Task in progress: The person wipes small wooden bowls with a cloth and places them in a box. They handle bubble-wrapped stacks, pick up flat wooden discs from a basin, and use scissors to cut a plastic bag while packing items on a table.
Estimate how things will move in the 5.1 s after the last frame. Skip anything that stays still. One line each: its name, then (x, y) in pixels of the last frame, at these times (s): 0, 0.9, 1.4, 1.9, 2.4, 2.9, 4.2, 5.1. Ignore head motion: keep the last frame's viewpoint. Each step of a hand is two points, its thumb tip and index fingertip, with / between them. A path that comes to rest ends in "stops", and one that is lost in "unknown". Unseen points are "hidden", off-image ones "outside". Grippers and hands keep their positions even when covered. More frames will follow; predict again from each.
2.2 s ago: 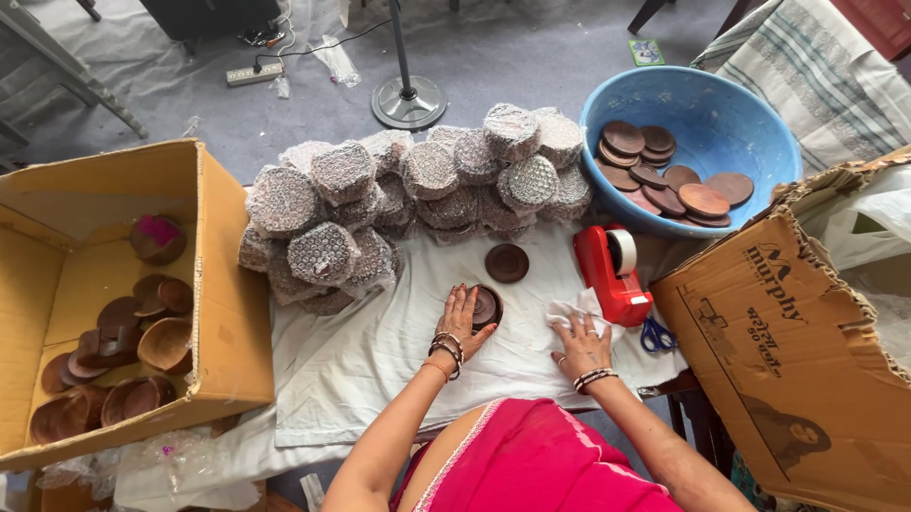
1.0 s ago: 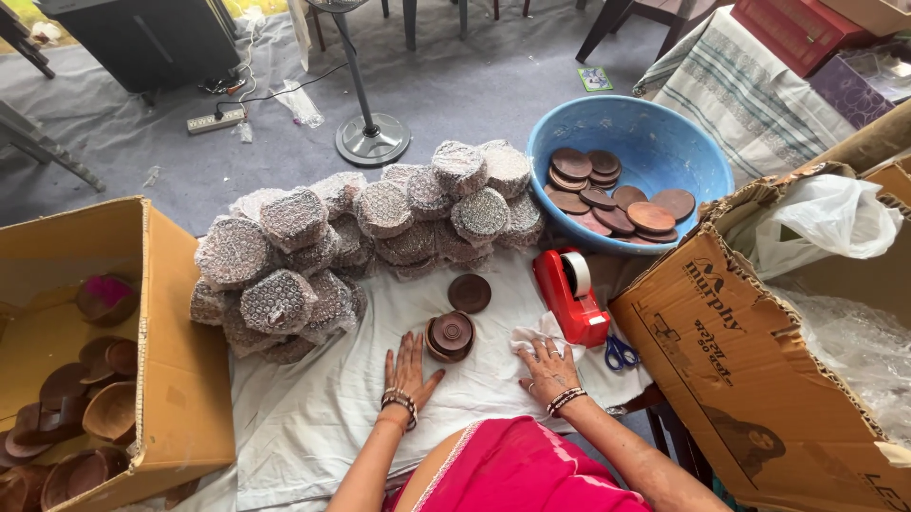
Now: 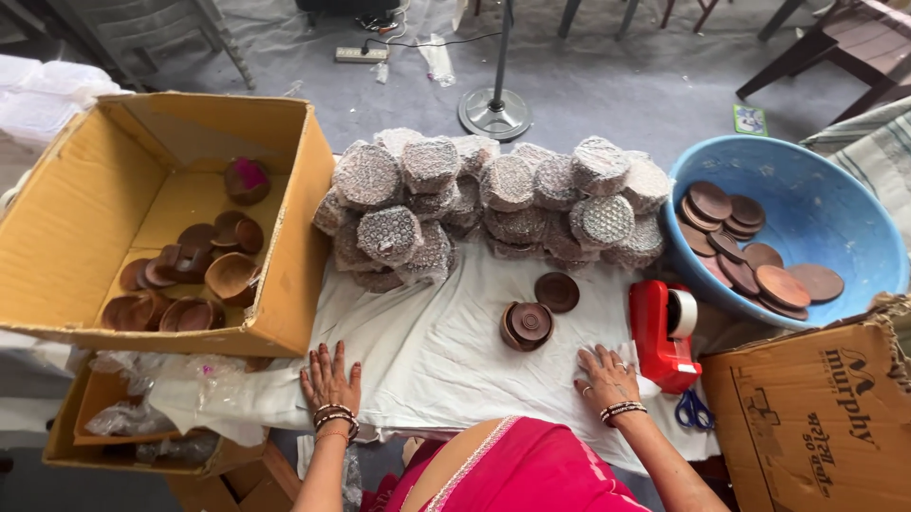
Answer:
white wiping cloth: (621, 367) (615, 361) (599, 363) (603, 373) (603, 373) (603, 373) (603, 373) (608, 363)
clear bubble wrap sheet: hidden hidden hidden hidden outside outside outside (613, 329)
left hand: (356, 363)/(337, 338) (426, 353)/(413, 323) (468, 360)/(465, 327) (482, 366)/(483, 335) (479, 369)/(479, 338) (478, 370)/(478, 339) (477, 369)/(476, 340) (551, 338)/(560, 334)
right hand: (578, 385)/(583, 350) (580, 381)/(586, 348) (587, 382)/(592, 351) (744, 360)/(760, 324) outside outside outside (555, 401)/(556, 369)

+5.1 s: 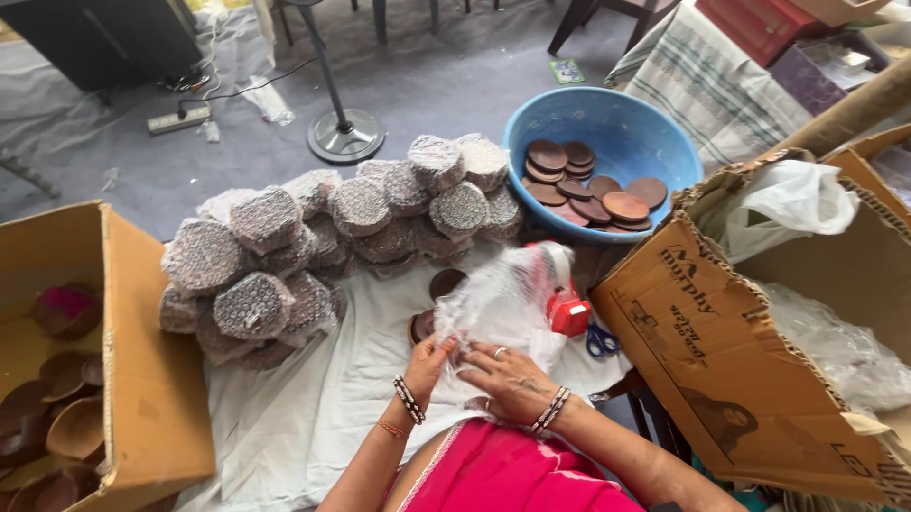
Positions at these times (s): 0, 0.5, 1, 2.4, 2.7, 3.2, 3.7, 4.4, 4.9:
stack of nested wooden bowls: (424, 329) (424, 329) (424, 329) (424, 329) (418, 334) (494, 318) stops
clear bubble wrap sheet: (501, 310) (297, 304) (369, 351) (350, 359) (359, 326) (402, 331) (412, 333) stops
left hand: (453, 341)/(461, 333) (306, 350)/(292, 342) (405, 398)/(394, 370) (392, 380)/(373, 367) (396, 360)/(376, 342) (445, 395)/(439, 362) (425, 370)/(426, 335) (431, 384)/(431, 348) (432, 384)/(430, 348)
right hand: (472, 402)/(462, 372) (500, 373)/(500, 353) (508, 374)/(498, 344) (463, 364)/(467, 330) (413, 373)/(409, 321) (482, 346)/(488, 304) (433, 382)/(428, 351) (438, 389)/(436, 354) (462, 401)/(459, 380)

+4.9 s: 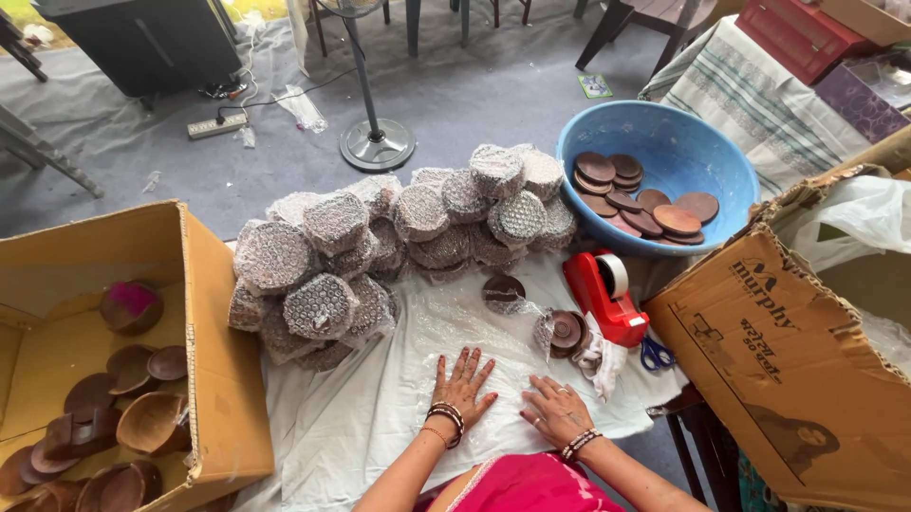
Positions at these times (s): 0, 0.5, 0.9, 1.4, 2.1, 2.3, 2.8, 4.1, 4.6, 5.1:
stack of nested wooden bowls: (562, 333) (562, 333) (562, 333) (562, 333) (558, 334) (562, 329) (562, 333) (494, 382) (492, 330) (483, 352)
left hand: (495, 393)/(493, 357) (486, 403)/(481, 366) (421, 437)/(414, 403) (474, 364)/(473, 333) (484, 379)/(477, 346) (492, 403)/(490, 365) (494, 403)/(492, 366) (482, 381)/(475, 357) (473, 425)/(471, 394) (471, 427)/(471, 396)
right hand: (526, 412)/(521, 391) (477, 372)/(469, 343) (476, 369)/(471, 340) (494, 396)/(492, 360) (560, 349)/(572, 319) (545, 353)/(565, 312) (543, 353)/(571, 315) (506, 373)/(498, 368) (491, 339)/(506, 324) (493, 371)/(481, 352)

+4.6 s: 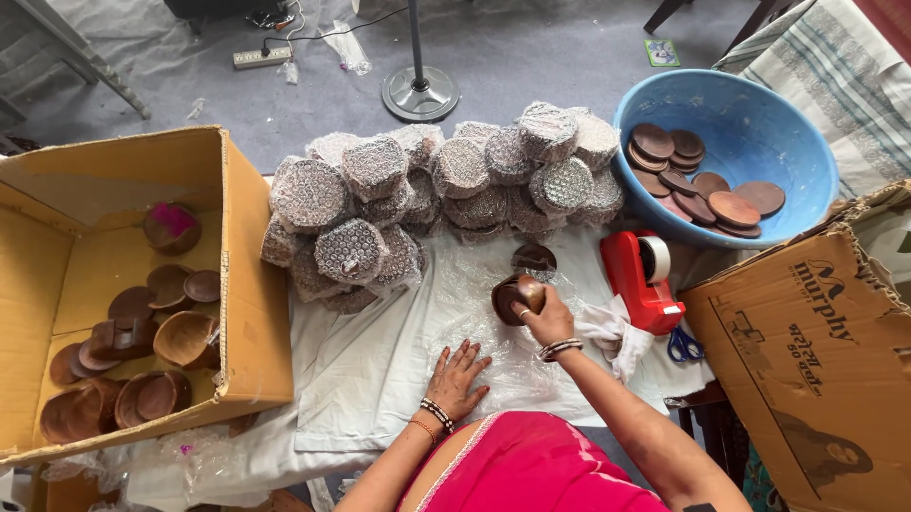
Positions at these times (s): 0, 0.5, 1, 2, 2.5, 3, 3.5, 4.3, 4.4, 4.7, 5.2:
stack of nested wooden bowls: (517, 299) (506, 318) stops
clear bubble wrap sheet: (495, 316) (495, 316) (502, 318) (514, 313) (518, 313) (519, 314) (508, 302) (520, 297) (522, 297) (517, 300) (515, 301)
blue-handled scissors: (682, 344) (682, 344) (682, 344) (682, 344) (682, 344) (682, 344) (682, 344) (687, 334) (687, 333) (688, 343) (688, 385)
left hand: (487, 389)/(488, 358) (485, 390)/(488, 360) (483, 410)/(482, 393) (483, 320)/(477, 307) (520, 350)/(520, 340) (517, 330)/(516, 312) (491, 309)/(486, 309) (493, 313)/(490, 312) (494, 312)/(490, 312) (493, 311)/(489, 310) (498, 318)/(498, 302)
right hand: (516, 307)/(533, 294) (514, 339)/(505, 318) (508, 358)/(506, 326) (541, 346)/(542, 333) (541, 344)/(546, 327) (540, 335)/(546, 324) (529, 294)/(527, 299) (677, 324)/(682, 328) (687, 337)/(693, 334) (682, 356)/(701, 343) (692, 402)/(697, 392)

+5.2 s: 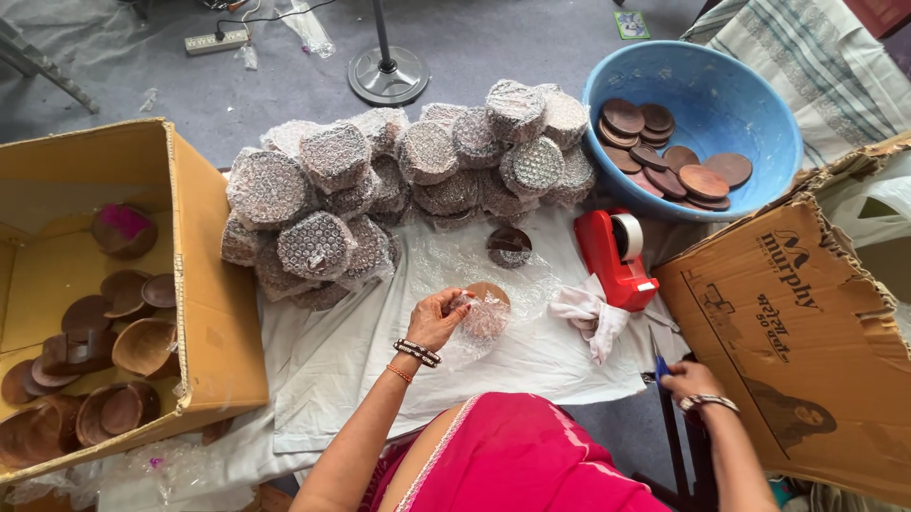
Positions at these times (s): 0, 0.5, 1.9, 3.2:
blue-handled scissors: (659, 363) (602, 353) (486, 327) (475, 332)
left hand: (467, 309)/(468, 293) (467, 306)/(467, 301) (459, 308)/(461, 307) (443, 310)/(448, 308)
right hand: (663, 378)/(669, 368) (600, 371)/(602, 343) (500, 339)/(485, 314) (491, 344)/(476, 315)

